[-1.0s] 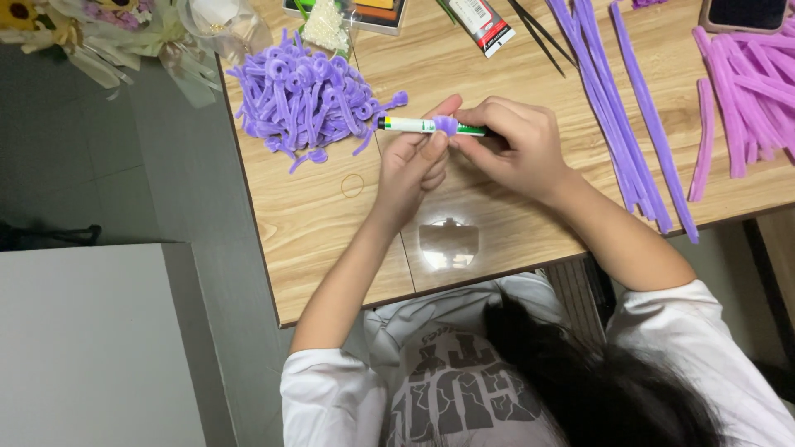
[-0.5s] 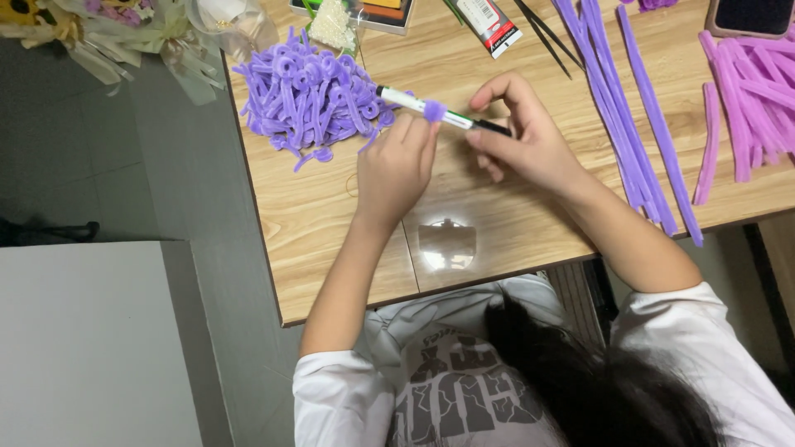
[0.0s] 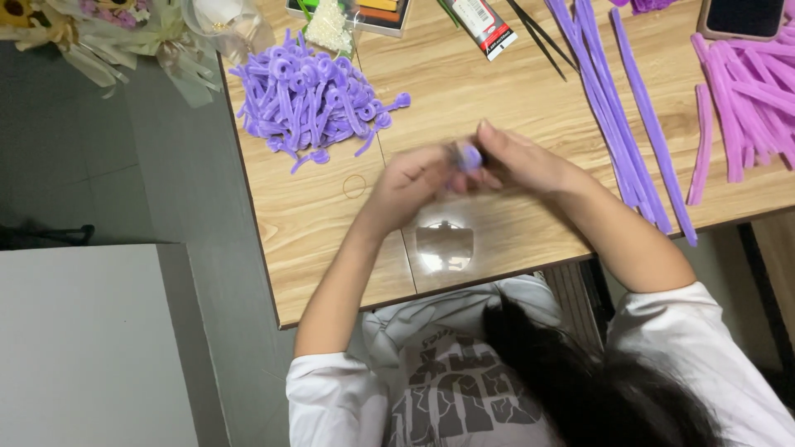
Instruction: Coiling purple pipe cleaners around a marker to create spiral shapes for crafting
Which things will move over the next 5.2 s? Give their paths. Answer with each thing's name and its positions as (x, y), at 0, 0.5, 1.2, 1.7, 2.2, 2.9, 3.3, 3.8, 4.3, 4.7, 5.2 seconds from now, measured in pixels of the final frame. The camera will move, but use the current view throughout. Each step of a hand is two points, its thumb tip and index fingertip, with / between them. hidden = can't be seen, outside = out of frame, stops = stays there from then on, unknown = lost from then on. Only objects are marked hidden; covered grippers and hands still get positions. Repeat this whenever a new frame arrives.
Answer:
white marker with black cap: (462, 153) (452, 132) (507, 135) (572, 86) (539, 115) stops
coiled purple pipe cleaner: (470, 155) (441, 136) (495, 179) (443, 140) (444, 118) (445, 132) (452, 145) (460, 152) (452, 152) (443, 154) (449, 150)
left hand: (453, 167)/(459, 186) (450, 138)/(447, 109) (486, 161)/(469, 173) (425, 139)/(448, 163) (423, 119)/(442, 137) (452, 142)/(440, 113) (470, 157)/(462, 131) (472, 165)/(467, 139) (441, 134)/(429, 140) (413, 117)/(406, 129) (453, 140)/(446, 133)
right hand: (480, 121)/(467, 186) (460, 137)/(463, 134) (514, 66)/(534, 90) (639, 6)/(615, 20) (469, 128)/(463, 108) (464, 133)/(462, 121) (473, 137)/(465, 136) (474, 159)/(467, 124) (450, 159)/(450, 140) (453, 165)/(457, 156) (460, 149)/(460, 142)

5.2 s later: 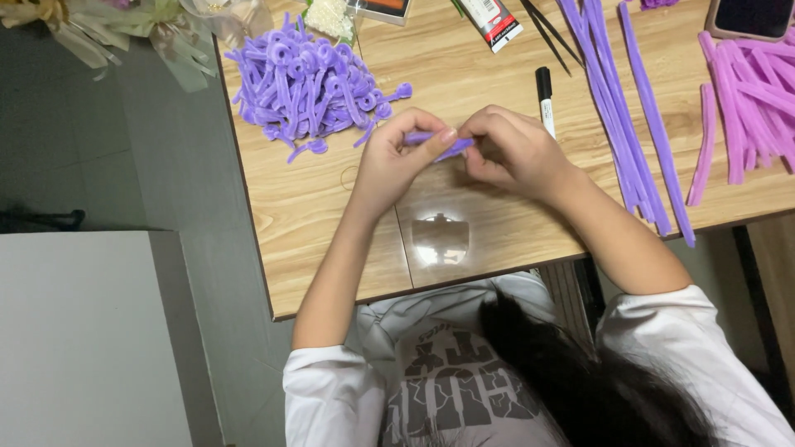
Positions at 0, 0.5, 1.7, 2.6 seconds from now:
coiled purple pipe cleaner: (452, 145) (463, 135) (475, 146) (473, 133)
left hand: (457, 134)/(450, 127) (456, 142)/(449, 148) (478, 162)/(467, 148) (466, 147)/(463, 142)
right hand: (464, 145)/(464, 137) (468, 135)/(490, 143) (478, 157)/(484, 152) (475, 139)/(488, 138)

